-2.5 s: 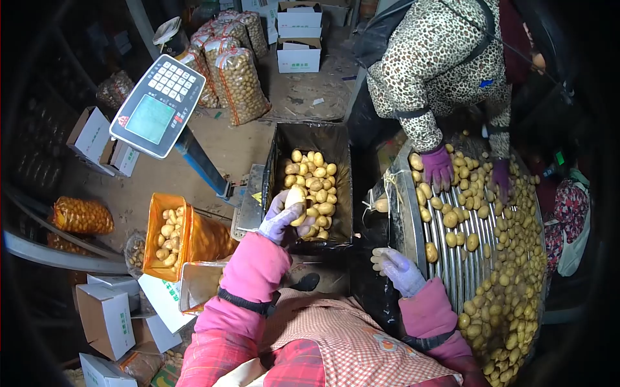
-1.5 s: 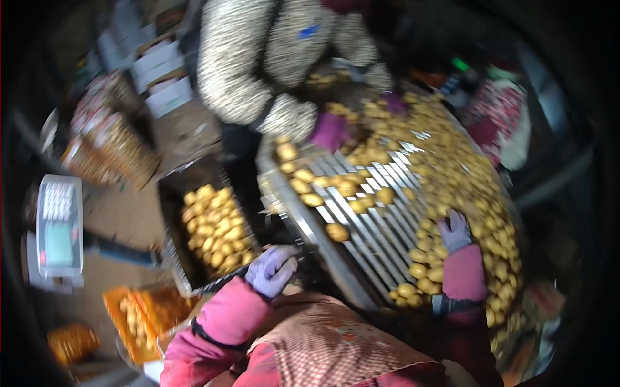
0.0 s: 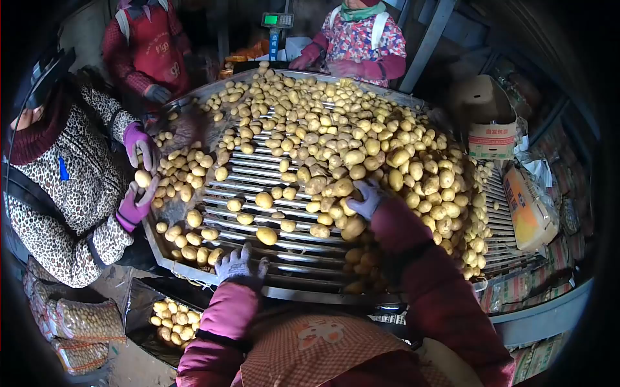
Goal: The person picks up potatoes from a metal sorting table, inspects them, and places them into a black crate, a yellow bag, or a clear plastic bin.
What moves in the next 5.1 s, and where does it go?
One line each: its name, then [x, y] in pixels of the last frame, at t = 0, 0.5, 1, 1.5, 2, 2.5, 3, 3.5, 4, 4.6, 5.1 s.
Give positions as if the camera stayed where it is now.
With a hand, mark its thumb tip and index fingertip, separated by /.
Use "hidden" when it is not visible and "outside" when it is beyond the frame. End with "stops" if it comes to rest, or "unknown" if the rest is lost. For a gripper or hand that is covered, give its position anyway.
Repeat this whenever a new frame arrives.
brown potato with a cut face: hidden [321, 222] [304, 216] [304, 216] [304, 216] [304, 216] [291, 199] [239, 236] [233, 242] [243, 230] [251, 225]
left hand: [265, 263]/[244, 244] [265, 265]/[243, 242] [266, 263]/[245, 244] [266, 263]/[243, 241] [261, 261]/[239, 241] [259, 262]/[238, 242] [284, 258]/[273, 241] [237, 239]/[255, 229] [241, 241]/[256, 228] [226, 235]/[256, 226] [235, 234]/[261, 229]
right hand: [347, 202]/[356, 181] [325, 230]/[327, 204] [349, 251]/[357, 216] [298, 258]/[298, 222] [302, 193]/[300, 170] [274, 184]/[274, 163] [293, 216]/[288, 202] [274, 196]/[276, 186] [228, 183]/[225, 174] [258, 221]/[237, 201] [297, 166]/[293, 150]

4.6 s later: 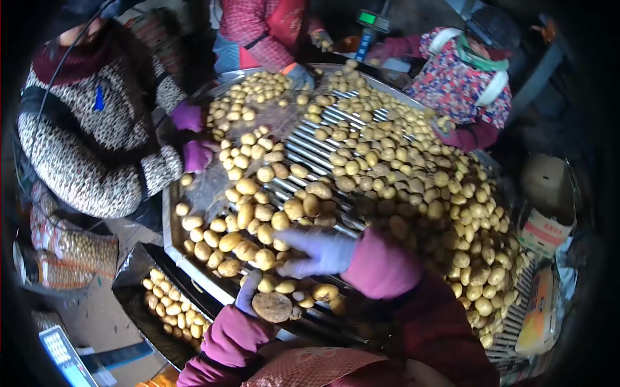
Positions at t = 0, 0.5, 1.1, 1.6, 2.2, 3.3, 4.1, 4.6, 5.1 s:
brown potato with a cut face: [272, 307] [284, 309] [283, 301] [290, 312] [290, 335] [276, 321] outside outside hidden
small yellow potato: [286, 286] [293, 291] [294, 290] [297, 293] [298, 300] [291, 292] [245, 348] outside hidden
small yellow potato: [266, 284] [275, 288] [276, 288] [279, 290] [281, 294] [270, 289] [223, 345] outside hidden
greenish-yellow oval potato: hidden hidden hidden hidden [365, 194] [302, 237] [237, 327] outside hidden
left hand: [249, 269]/[287, 272] [260, 277]/[292, 279] [265, 277]/[295, 275] [267, 279]/[299, 278] [271, 283]/[302, 284] [260, 279]/[292, 268] [205, 338]/[248, 332] outside outside
right hand: [292, 268]/[276, 236] [355, 201]/[357, 179] [380, 177]/[387, 163] [357, 204]/[357, 185] [357, 260]/[367, 227] [305, 252]/[290, 226] [263, 340]/[252, 312] [288, 344]/[276, 326] [285, 348]/[277, 325]

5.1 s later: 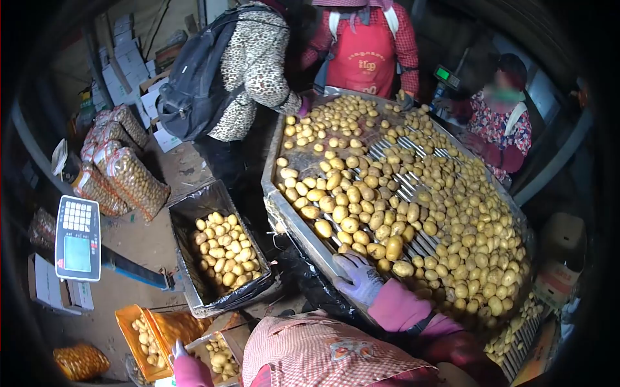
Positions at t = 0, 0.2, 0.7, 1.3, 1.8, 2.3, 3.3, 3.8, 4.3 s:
left hand: [176, 339]/[180, 342] [207, 280]/[200, 270] [359, 266]/[364, 240] stops
right hand: [336, 282]/[337, 258] [344, 279]/[343, 259] [379, 268]/[390, 239] [383, 255]/[393, 231] stops

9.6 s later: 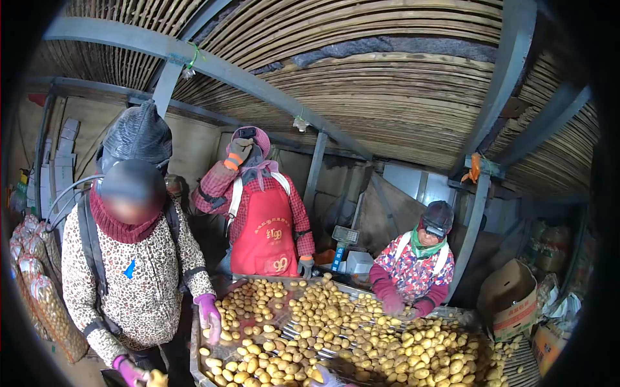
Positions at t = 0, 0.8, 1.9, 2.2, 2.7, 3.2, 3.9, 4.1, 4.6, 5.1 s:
large yellow potato: hidden hidden [317, 386] outside outside outside outside outside outside outside

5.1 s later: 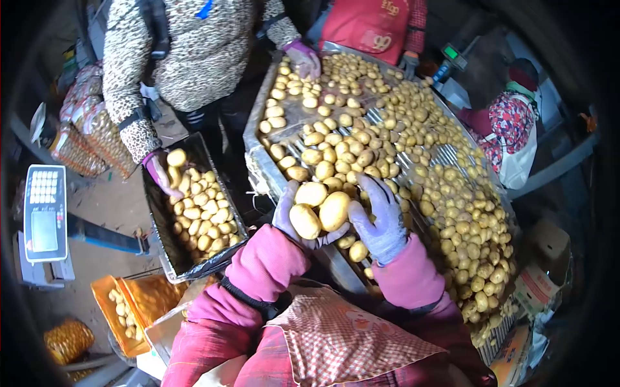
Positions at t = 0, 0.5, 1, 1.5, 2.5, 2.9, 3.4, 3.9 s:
oblong yellow potato: [311, 194] [251, 223] [235, 243] [233, 256] [192, 236] hidden hidden hidden
large yellow potato: [334, 211] [312, 232] [288, 255] [261, 278] [209, 290] [205, 282] [215, 285] [213, 304]
large pale yellow potato: [305, 222] [250, 254] [226, 271] [250, 252] [224, 209] [218, 268] [219, 275] [226, 268]
left hand: [289, 179]/[330, 182] [227, 217]/[260, 214] [212, 242]/[239, 237] [209, 249]/[254, 243] [179, 281]/[196, 269] [190, 275]/[205, 265] [187, 261]/[225, 262] [200, 277]/[225, 276]
right hand: [346, 213]/[354, 183] [261, 276]/[247, 243] [235, 291]/[218, 265] [251, 275]/[238, 235] [223, 222]/[223, 203] [217, 283]/[213, 257] [222, 289]/[214, 265] [235, 285]/[217, 246]

